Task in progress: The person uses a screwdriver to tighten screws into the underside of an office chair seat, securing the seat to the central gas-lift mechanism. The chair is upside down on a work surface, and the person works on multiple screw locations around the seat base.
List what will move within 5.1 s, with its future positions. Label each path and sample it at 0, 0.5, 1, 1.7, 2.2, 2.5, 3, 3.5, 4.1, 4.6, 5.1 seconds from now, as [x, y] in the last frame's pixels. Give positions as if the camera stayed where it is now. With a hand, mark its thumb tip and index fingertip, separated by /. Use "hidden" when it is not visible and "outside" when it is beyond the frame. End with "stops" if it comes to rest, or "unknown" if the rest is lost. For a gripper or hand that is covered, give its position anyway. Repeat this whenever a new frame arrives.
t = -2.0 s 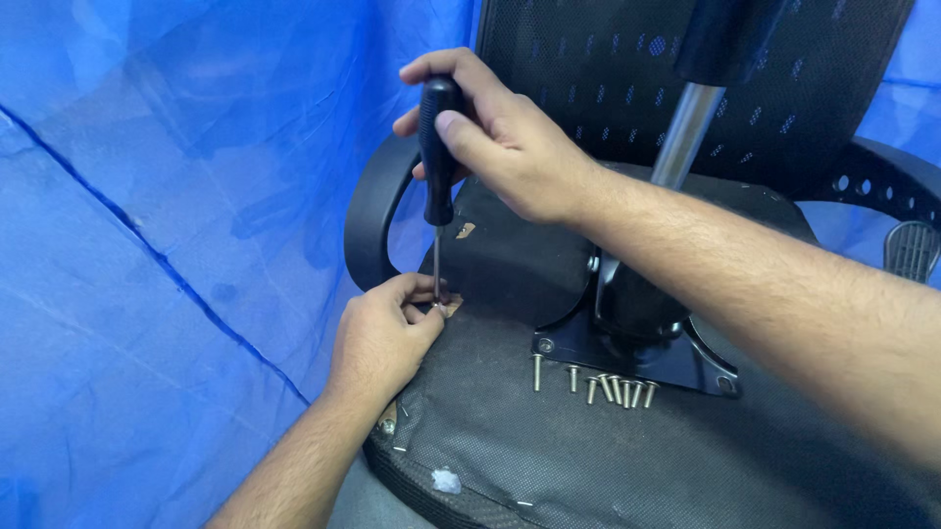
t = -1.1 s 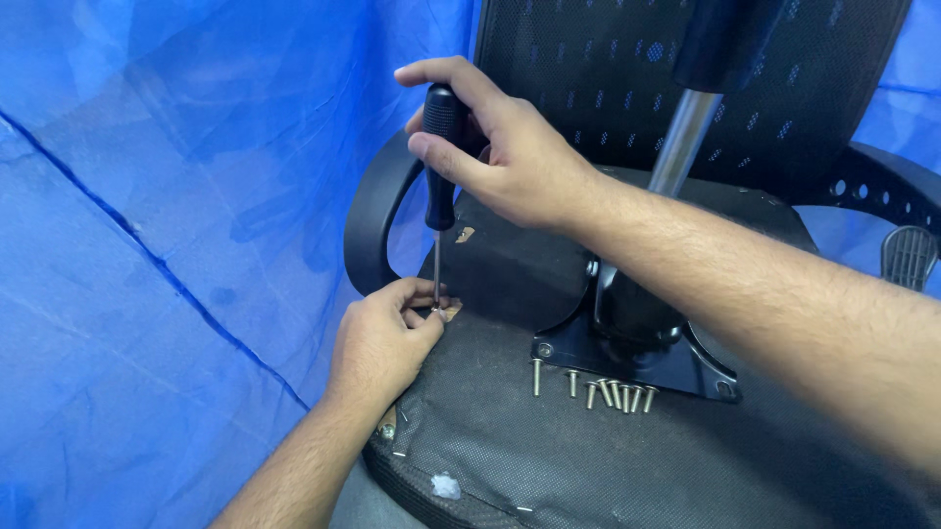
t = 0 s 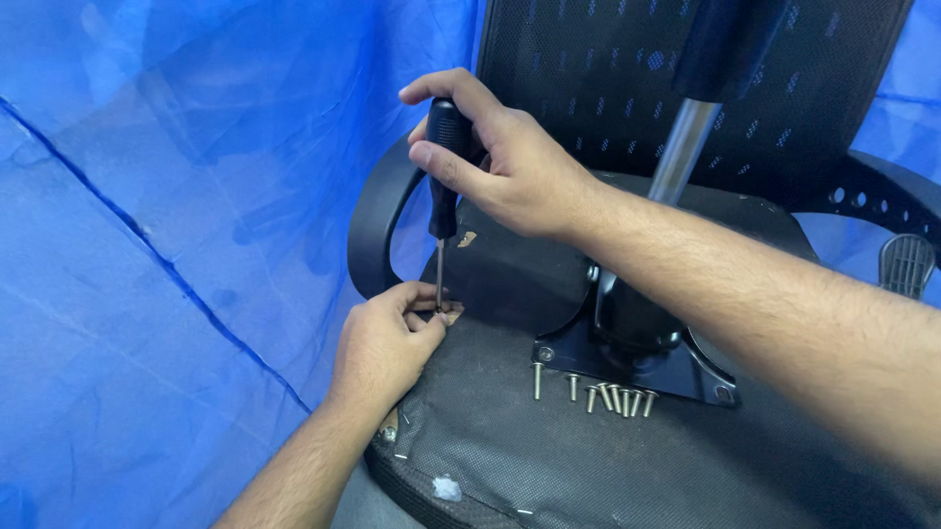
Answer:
black-handled screwdriver: [444, 200] [436, 198] [444, 195] [434, 189] [433, 197] [432, 207] [427, 194] [424, 199] [417, 200] [419, 208] [438, 199]
right hand: [423, 159]/[407, 99] [422, 156]/[395, 82] [434, 140]/[407, 91] [452, 125]/[382, 102] [420, 126]/[397, 118] [401, 163]/[419, 132] [411, 142]/[387, 103] [418, 147]/[380, 114] [411, 156]/[397, 112] [394, 167]/[394, 122] [439, 139]/[394, 116]

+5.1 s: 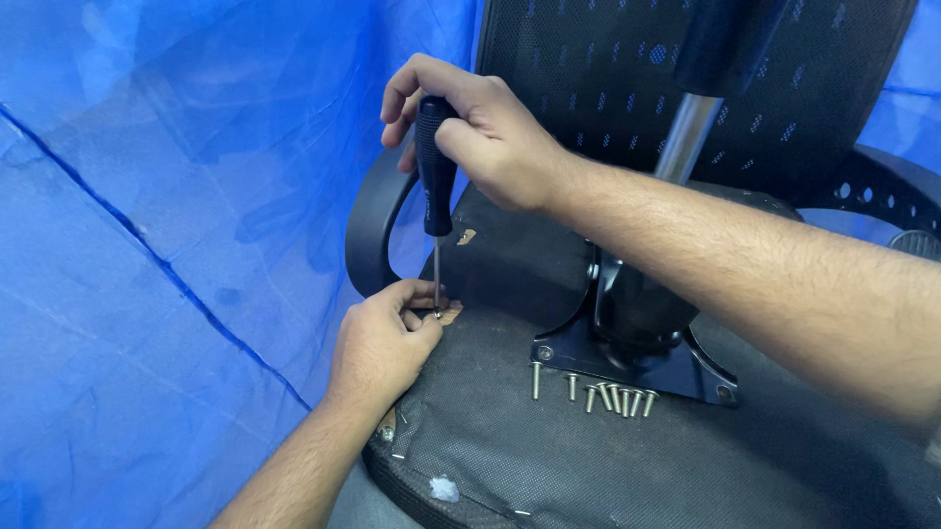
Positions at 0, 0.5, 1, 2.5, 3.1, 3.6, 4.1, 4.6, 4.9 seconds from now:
black-handled screwdriver: [437, 197] [424, 195] [416, 194] [426, 196] [424, 201] [424, 202] [419, 200] stops
right hand: [438, 136]/[392, 112] [396, 139]/[373, 110] [407, 156]/[382, 105] [395, 149]/[373, 109] [406, 160]/[395, 127] [403, 153]/[382, 120] [417, 150]/[366, 110] [400, 140]/[386, 131] [400, 147]/[397, 122]

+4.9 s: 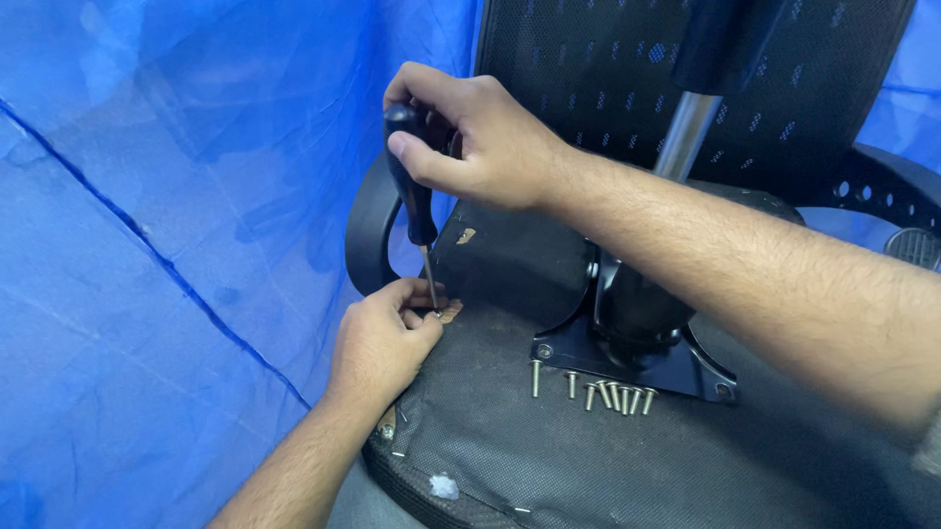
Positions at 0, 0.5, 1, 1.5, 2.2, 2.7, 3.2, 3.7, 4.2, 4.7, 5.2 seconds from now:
left hand: [440, 317]/[436, 294] [446, 308]/[432, 292] [439, 301]/[433, 285] [447, 308]/[430, 290] [432, 296]/[429, 278] [437, 305]/[428, 284] [434, 293]/[441, 284] stops
right hand: [400, 145]/[397, 119] [384, 161]/[429, 174] [394, 161]/[394, 132] [380, 167]/[378, 128] [380, 149]/[401, 121] [386, 155]/[414, 137] [418, 149]/[378, 123] [370, 174]/[403, 145] [401, 169]/[356, 110] [367, 180]/[434, 138] [387, 170]/[386, 122]

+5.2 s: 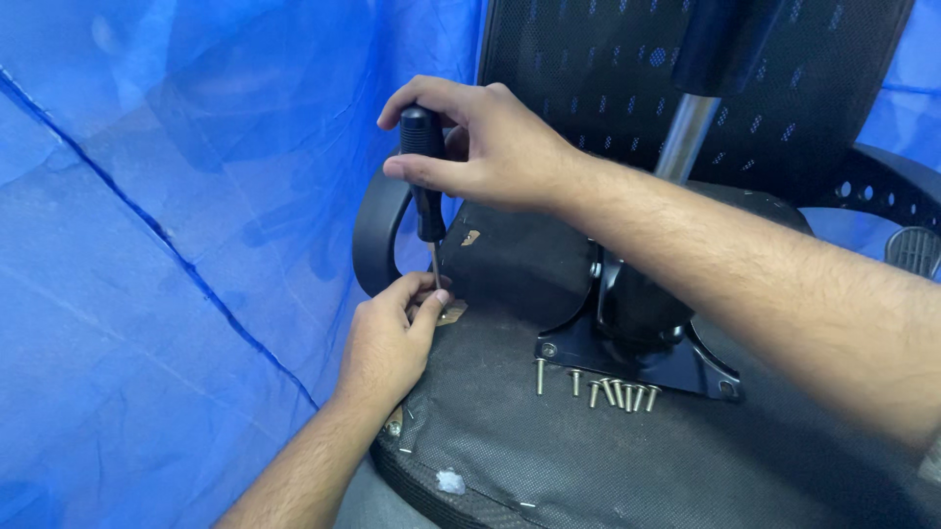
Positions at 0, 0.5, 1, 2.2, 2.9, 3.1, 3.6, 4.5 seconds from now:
black-handled screwdriver: [428, 203] [482, 150] [470, 192] [557, 179] [535, 209] [544, 204] [518, 204] [494, 152]
silver screw: [540, 376] [540, 376] [540, 376] [540, 376] [540, 376] [540, 376] [521, 336] [462, 236]
left hand: [442, 295]/[439, 284] [467, 302]/[442, 316] [557, 380]/[534, 330] [545, 376]/[535, 354] [547, 385]/[536, 360] [553, 392]/[542, 361] [517, 345]/[516, 327] [456, 241]/[452, 232]
right hand: [393, 174]/[391, 128] [453, 67]/[484, 95] [435, 135]/[465, 142] [482, 98]/[512, 118] [494, 176]/[508, 180] [505, 165]/[524, 151] [462, 155]/[477, 164] [480, 83]/[504, 111]

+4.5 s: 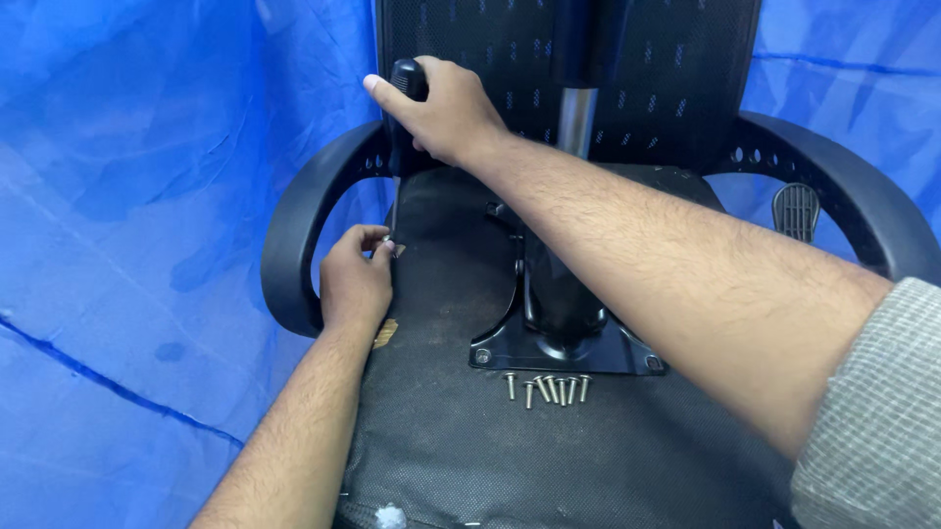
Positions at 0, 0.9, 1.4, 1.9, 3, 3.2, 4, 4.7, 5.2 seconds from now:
black-handled screwdriver: [401, 153] [394, 139] [396, 134] [393, 139] [382, 138] [370, 139] stops
right hand: [370, 83]/[405, 108] [367, 70]/[404, 99] [369, 68]/[402, 94] [366, 78]/[397, 96] [350, 65]/[365, 59] [333, 81]/[340, 68] [323, 85]/[354, 65] [344, 65]/[342, 47] [344, 64]/[343, 51]

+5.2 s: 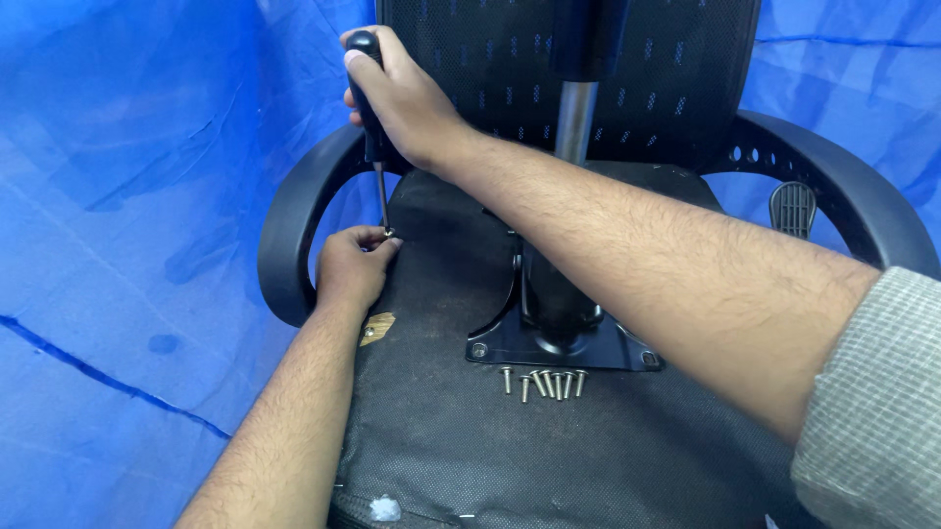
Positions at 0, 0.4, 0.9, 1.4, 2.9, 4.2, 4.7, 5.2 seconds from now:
right hand: [346, 55]/[344, 42] [349, 48]/[352, 33] [354, 50]/[355, 27] [349, 57]/[347, 32] [344, 64]/[340, 47] [333, 67]/[355, 44] stops

